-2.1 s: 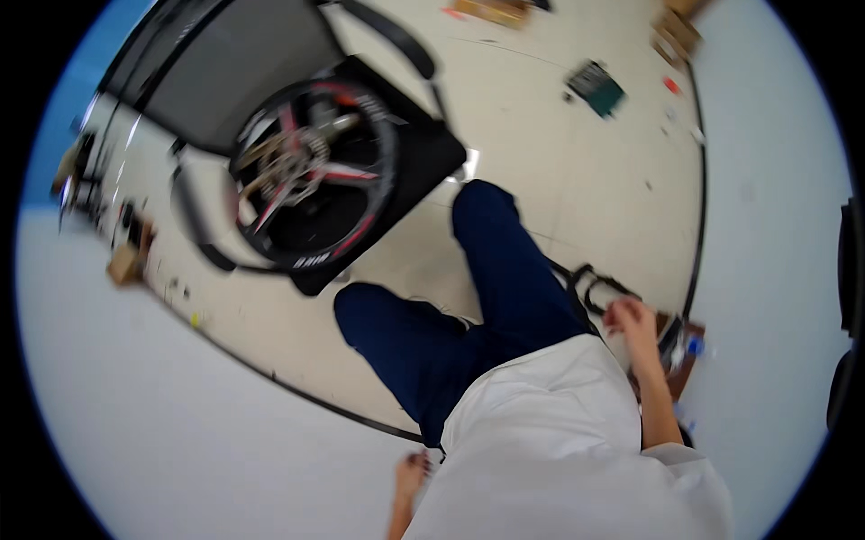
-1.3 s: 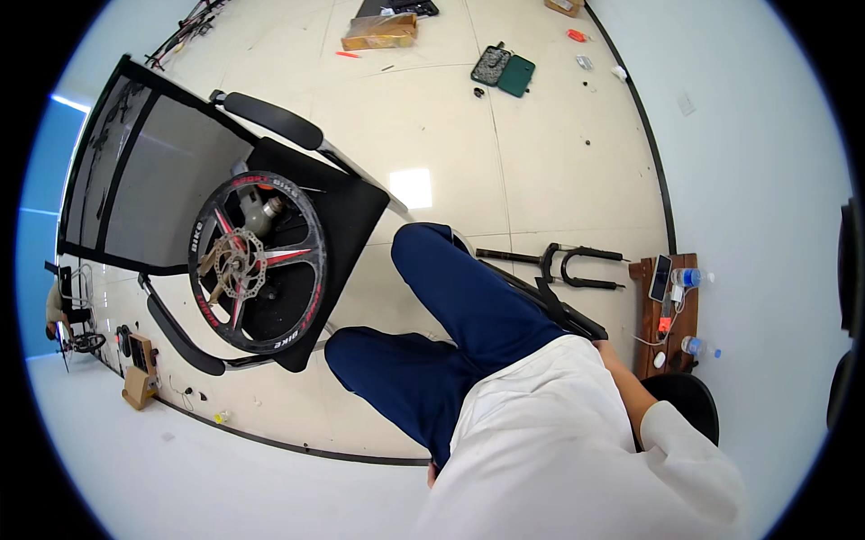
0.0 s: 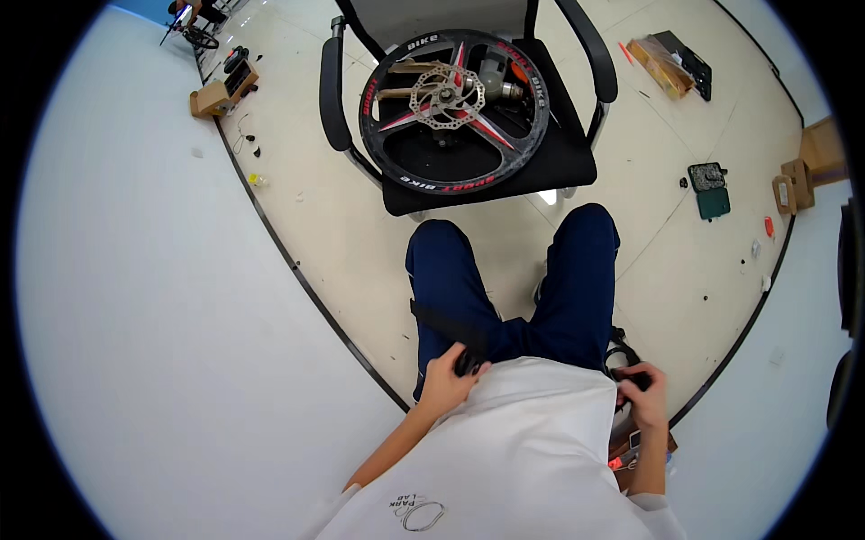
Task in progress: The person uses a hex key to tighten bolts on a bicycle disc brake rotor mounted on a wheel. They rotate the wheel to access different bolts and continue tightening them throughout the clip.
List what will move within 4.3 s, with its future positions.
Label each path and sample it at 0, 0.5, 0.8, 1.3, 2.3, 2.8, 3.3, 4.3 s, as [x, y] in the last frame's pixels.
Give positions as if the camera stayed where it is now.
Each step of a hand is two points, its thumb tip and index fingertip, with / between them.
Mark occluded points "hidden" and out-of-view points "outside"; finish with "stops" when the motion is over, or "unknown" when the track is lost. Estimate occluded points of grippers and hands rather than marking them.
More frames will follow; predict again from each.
black L-shaped hex key: hidden hidden hidden hidden hidden [537, 121] [537, 121] [510, 143]
left hand: [486, 370]/[472, 364] [510, 360]/[499, 357] [513, 361]/[502, 356] [510, 355]/[511, 342] [511, 395]/[511, 348] [497, 211]/[494, 198] [509, 187]/[507, 179] [488, 128]/[487, 123]
right hand: [619, 384]/[621, 375] [533, 362]/[534, 351] [527, 368]/[521, 358] [527, 366]/[528, 350] [535, 380]/[540, 360] [557, 126]/[557, 122] [560, 133]/[559, 121] [498, 144]/[495, 134]

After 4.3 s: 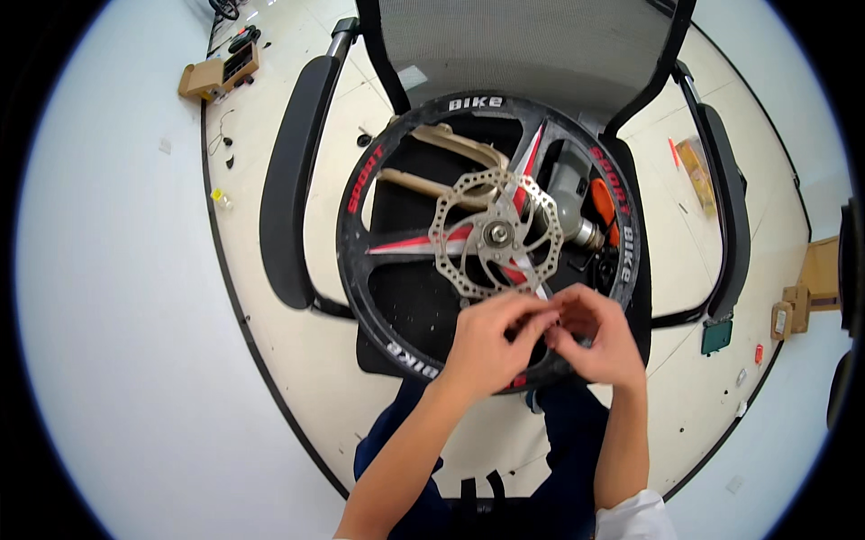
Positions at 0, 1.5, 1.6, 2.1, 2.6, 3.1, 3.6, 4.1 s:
black L-shaped hex key: [562, 321] [526, 237] [514, 237] hidden hidden hidden hidden hidden
left hand: [547, 311]/[547, 299] [456, 238]/[439, 219] [456, 242]/[440, 222] [464, 232]/[445, 216] [475, 231]/[457, 215] [545, 276]/[530, 235] [546, 278]/[526, 233] [555, 266]/[545, 218]
right hand: [550, 333]/[550, 312] [567, 209]/[564, 242] [542, 245]/[554, 261] [582, 219]/[581, 241] [606, 210]/[606, 242] [590, 225]/[585, 258] [576, 221]/[584, 254] [559, 231]/[578, 230]

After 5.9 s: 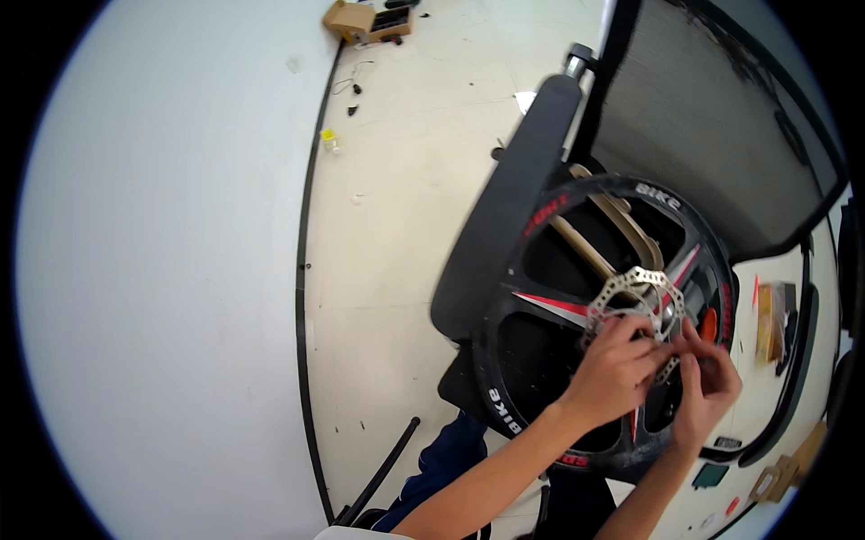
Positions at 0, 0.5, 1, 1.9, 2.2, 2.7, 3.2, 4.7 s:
black three-spoke bicycle wheel with brake rotor: [616, 321] [629, 326] [623, 329] [622, 322] [623, 321] [623, 323] [623, 322] [628, 334]
black L-shaped hex key: [691, 362] [691, 363] [686, 353] [673, 354] [679, 353] [683, 346] [679, 352] hidden
left hand: [652, 367]/[670, 343] [641, 358]/[651, 343] [632, 357]/[649, 332] [645, 356]/[655, 339] [642, 355]/[650, 341] [641, 353]/[652, 341] [641, 356]/[653, 337] [634, 460]/[656, 439]
right hand: [678, 352]/[689, 330] [661, 353]/[671, 348] [666, 356]/[695, 306] [663, 345]/[670, 318] [663, 345]/[676, 331] [665, 347]/[672, 325] [663, 344]/[671, 315] [625, 434]/[634, 423]

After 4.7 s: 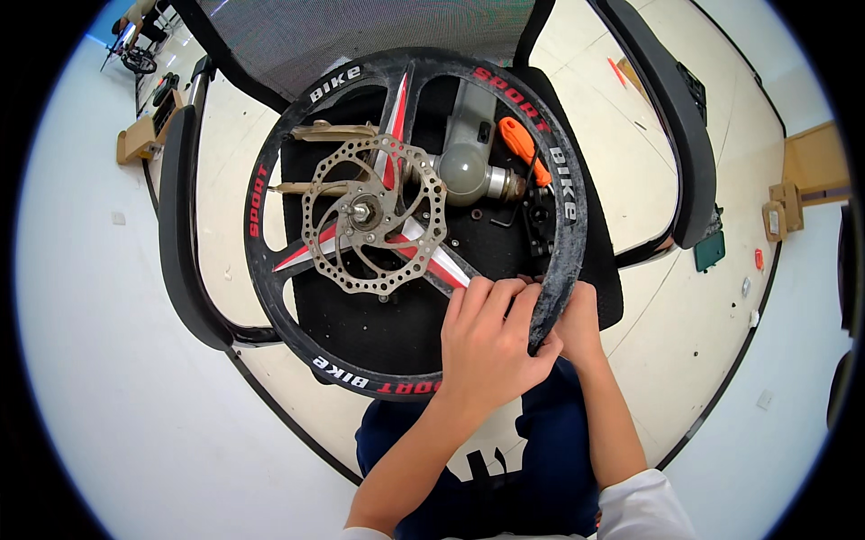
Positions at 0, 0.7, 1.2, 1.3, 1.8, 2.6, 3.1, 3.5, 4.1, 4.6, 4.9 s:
black three-spoke bicycle wheel with brake rotor: [399, 220] [374, 224] [367, 221] [369, 221] [383, 219] stops
black L-shaped hex key: hidden [501, 194] [458, 195] [484, 185] [482, 203] [465, 202] [460, 218] [457, 212] [433, 215] [441, 210] [444, 211]
left hand: [536, 328]/[537, 292] [447, 251]/[434, 228] [404, 242]/[395, 222] [403, 243]/[394, 222] [411, 238]/[409, 217] [415, 237]/[411, 211] [413, 240]/[412, 220] [415, 237]/[415, 213] [416, 242]/[415, 216] [412, 241]/[412, 215] [411, 237]/[410, 210]
right hand: [526, 301]/[528, 282] [469, 226]/[465, 210] [451, 203]/[436, 209] [481, 171]/[449, 190] [483, 179]/[459, 199] [473, 176]/[451, 201] [440, 218]/[432, 222] [437, 205]/[431, 214] [408, 220]/[410, 214] [419, 210]/[420, 211] [419, 214]/[423, 210]

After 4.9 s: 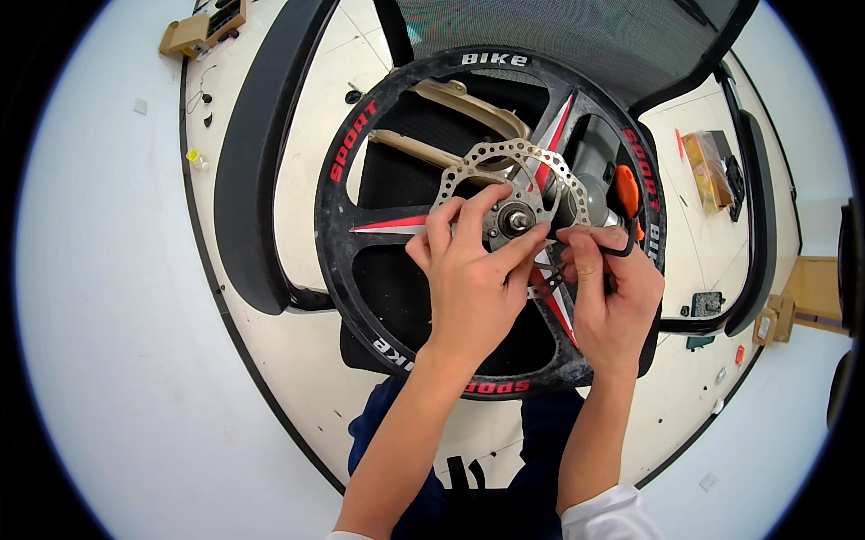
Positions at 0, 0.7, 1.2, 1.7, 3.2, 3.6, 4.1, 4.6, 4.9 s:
black L-shaped hex key: [592, 246] [610, 251] [634, 253] [597, 250] [595, 250] [592, 243] [597, 257] [585, 236] [582, 239]
left hand: [528, 249]/[542, 225] [532, 251]/[541, 229] [543, 259]/[555, 240] [529, 251]/[537, 216] [537, 253]/[550, 223] [547, 249]/[557, 208] [543, 276]/[568, 230] [555, 248]/[557, 225] [546, 250]/[553, 234]
right hand: [568, 238]/[569, 236] [589, 241]/[578, 239] [622, 240]/[602, 240] [564, 245]/[566, 237] [570, 250]/[580, 225] [575, 250]/[579, 227] [589, 288]/[594, 211] [599, 231]/[603, 209] [579, 265]/[592, 229]

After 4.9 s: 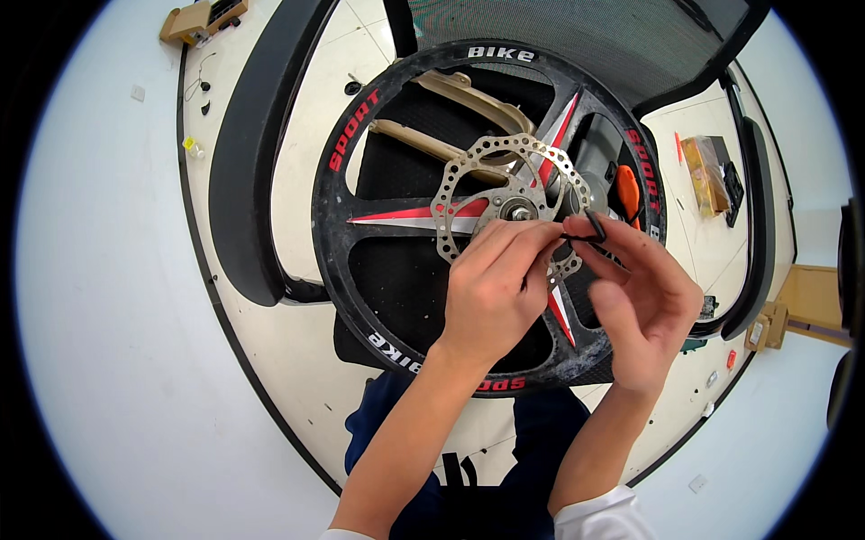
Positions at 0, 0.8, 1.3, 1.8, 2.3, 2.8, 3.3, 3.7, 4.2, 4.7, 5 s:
black three-spoke bicycle wheel with brake rotor: [500, 217] [496, 218] [499, 218] [500, 220] [499, 219] [495, 219] [487, 223] [481, 225] stops
black L-shaped hex key: [587, 236] [585, 244] [598, 243] [599, 235] [604, 240] [589, 234] hidden hidden hidden hidden hidden
left hand: [547, 246]/[556, 230] [538, 255]/[566, 225] [545, 245]/[568, 226] [542, 242]/[562, 222] [549, 246]/[563, 226] [491, 243]/[488, 238] [458, 217]/[457, 212] [470, 215]/[469, 214] [480, 214]/[473, 218] [478, 212]/[473, 209] [476, 211]/[470, 209]
right hand: [583, 263]/[597, 227] [584, 249]/[596, 213] [602, 243]/[617, 206] [584, 237]/[612, 230] [588, 242]/[619, 225] [594, 240]/[593, 232] [545, 239]/[548, 235] [546, 236]/[551, 236] [549, 239]/[558, 231] [549, 233]/[554, 237] [544, 234]/[549, 236]

